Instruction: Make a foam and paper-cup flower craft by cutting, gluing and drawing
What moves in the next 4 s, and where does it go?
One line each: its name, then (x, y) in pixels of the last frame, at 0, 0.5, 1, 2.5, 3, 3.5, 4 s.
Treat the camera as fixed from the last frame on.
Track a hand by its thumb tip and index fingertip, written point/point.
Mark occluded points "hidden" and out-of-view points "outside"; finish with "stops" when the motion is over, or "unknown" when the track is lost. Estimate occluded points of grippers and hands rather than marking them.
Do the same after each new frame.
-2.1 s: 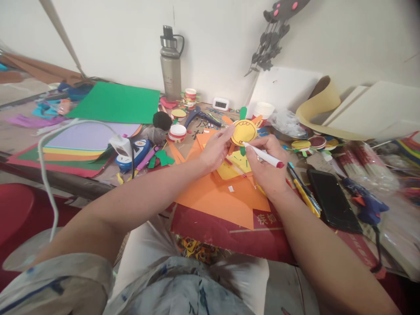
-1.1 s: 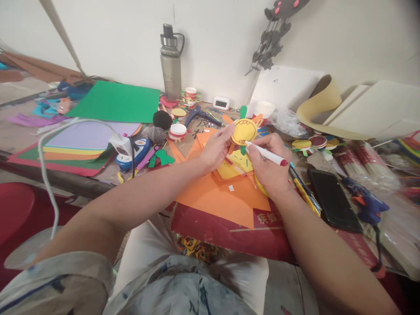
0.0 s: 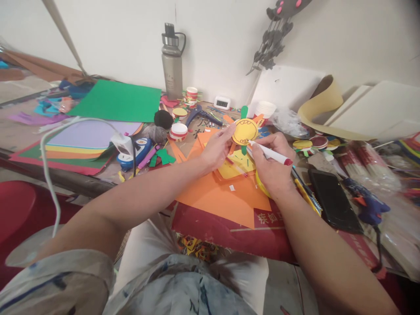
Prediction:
left hand: (237, 119)/(245, 125) (241, 123)/(245, 130) (243, 128)/(240, 136) (243, 126)/(241, 138) (243, 126)/(244, 135) stops

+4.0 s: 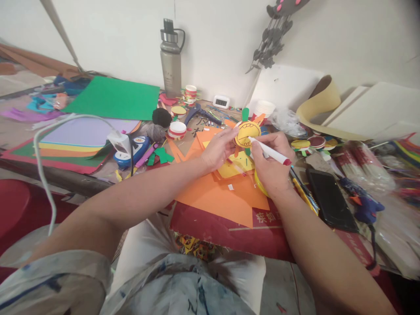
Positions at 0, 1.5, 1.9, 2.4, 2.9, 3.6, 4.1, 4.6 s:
left hand: (242, 125)/(241, 133) (241, 127)/(244, 137) (244, 126)/(245, 137) (244, 126)/(245, 136) (243, 125)/(248, 132) (249, 126)/(245, 139) (240, 122)/(247, 126) (239, 123)/(247, 125)

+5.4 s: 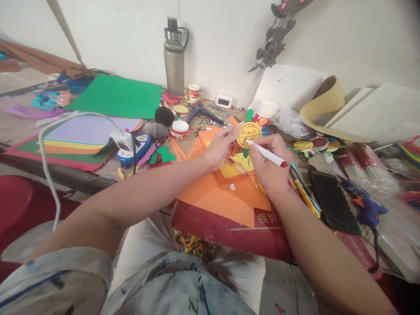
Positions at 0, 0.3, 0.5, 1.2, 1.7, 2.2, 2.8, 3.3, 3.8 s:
paper-cup craft with yellow foam top: (249, 135) (249, 135) (247, 134) (239, 133) (234, 128) (218, 112) (222, 118) (244, 133) (247, 133)
white marker with red end: (268, 154) (265, 155) (274, 154) (277, 146) (275, 143) (242, 155) (235, 158) stops
left hand: (244, 122)/(247, 131) (244, 123)/(248, 132) (241, 122)/(250, 125) (234, 121)/(243, 122) (230, 119)/(241, 120) (216, 102)/(220, 108) (219, 109)/(215, 114) (241, 122)/(235, 124) (240, 123)/(234, 129)
right hand: (250, 145)/(253, 146) (247, 147)/(250, 148) (254, 144)/(257, 147) (262, 137)/(264, 135) (261, 137)/(263, 133) (238, 152)/(231, 145) (223, 165)/(228, 147) (247, 140)/(246, 134) (251, 138)/(252, 136)

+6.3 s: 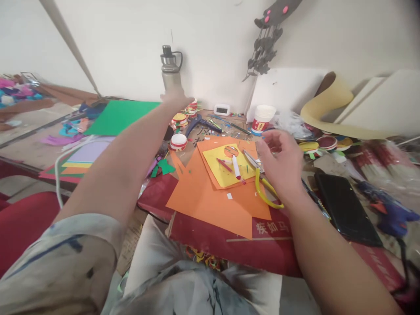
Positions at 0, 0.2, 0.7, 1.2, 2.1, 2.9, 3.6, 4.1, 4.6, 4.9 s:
white marker with red end: (236, 167) (236, 167) (240, 156) (217, 141) (231, 149) (232, 151) (233, 150) (231, 146) (231, 146) (235, 152)
left hand: (194, 100)/(185, 97) (224, 112)/(221, 111) (225, 136)/(224, 140) (225, 121)/(225, 135) (246, 149)/(231, 156) (244, 154)/(232, 158) (245, 153)/(234, 158) (242, 145)/(237, 152) (244, 145)/(236, 156) (247, 152)/(237, 159)
right hand: (259, 142)/(259, 138) (243, 150)/(245, 152) (238, 161)/(242, 155) (229, 160)/(224, 156) (250, 142)/(253, 142) (252, 148)/(250, 146) (254, 146)/(252, 143) (248, 144)/(247, 144) (252, 142)/(261, 143) (253, 140)/(260, 142)

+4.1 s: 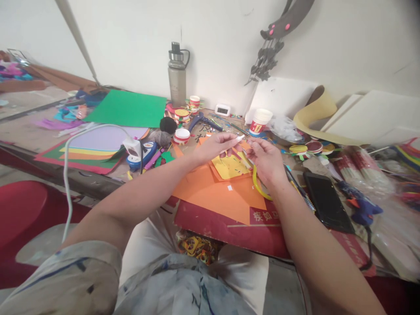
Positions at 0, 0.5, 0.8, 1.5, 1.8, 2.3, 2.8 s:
white marker with red end: (234, 141) (235, 141) (238, 147) (237, 148) (236, 151) (238, 148) (238, 146)
left hand: (245, 140)/(239, 148) (247, 141)/(238, 151) (249, 147)/(238, 154) (249, 149)/(239, 155) (247, 144)/(241, 159) (249, 149)/(240, 155) (249, 152)/(242, 151)
right hand: (249, 141)/(248, 142) (254, 140)/(261, 142) (255, 137)/(260, 141) (245, 143)/(249, 144) (247, 141)/(251, 144) stops

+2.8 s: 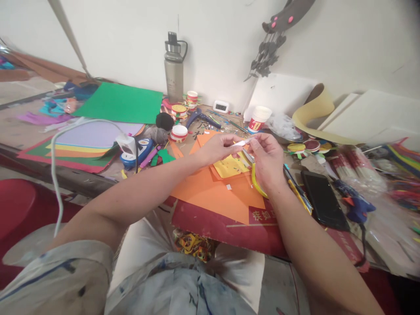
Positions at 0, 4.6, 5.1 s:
white marker with red end: (238, 144) (268, 155) (268, 155)
left hand: (249, 150)/(241, 150) (222, 128)/(222, 130) (226, 132)/(227, 134)

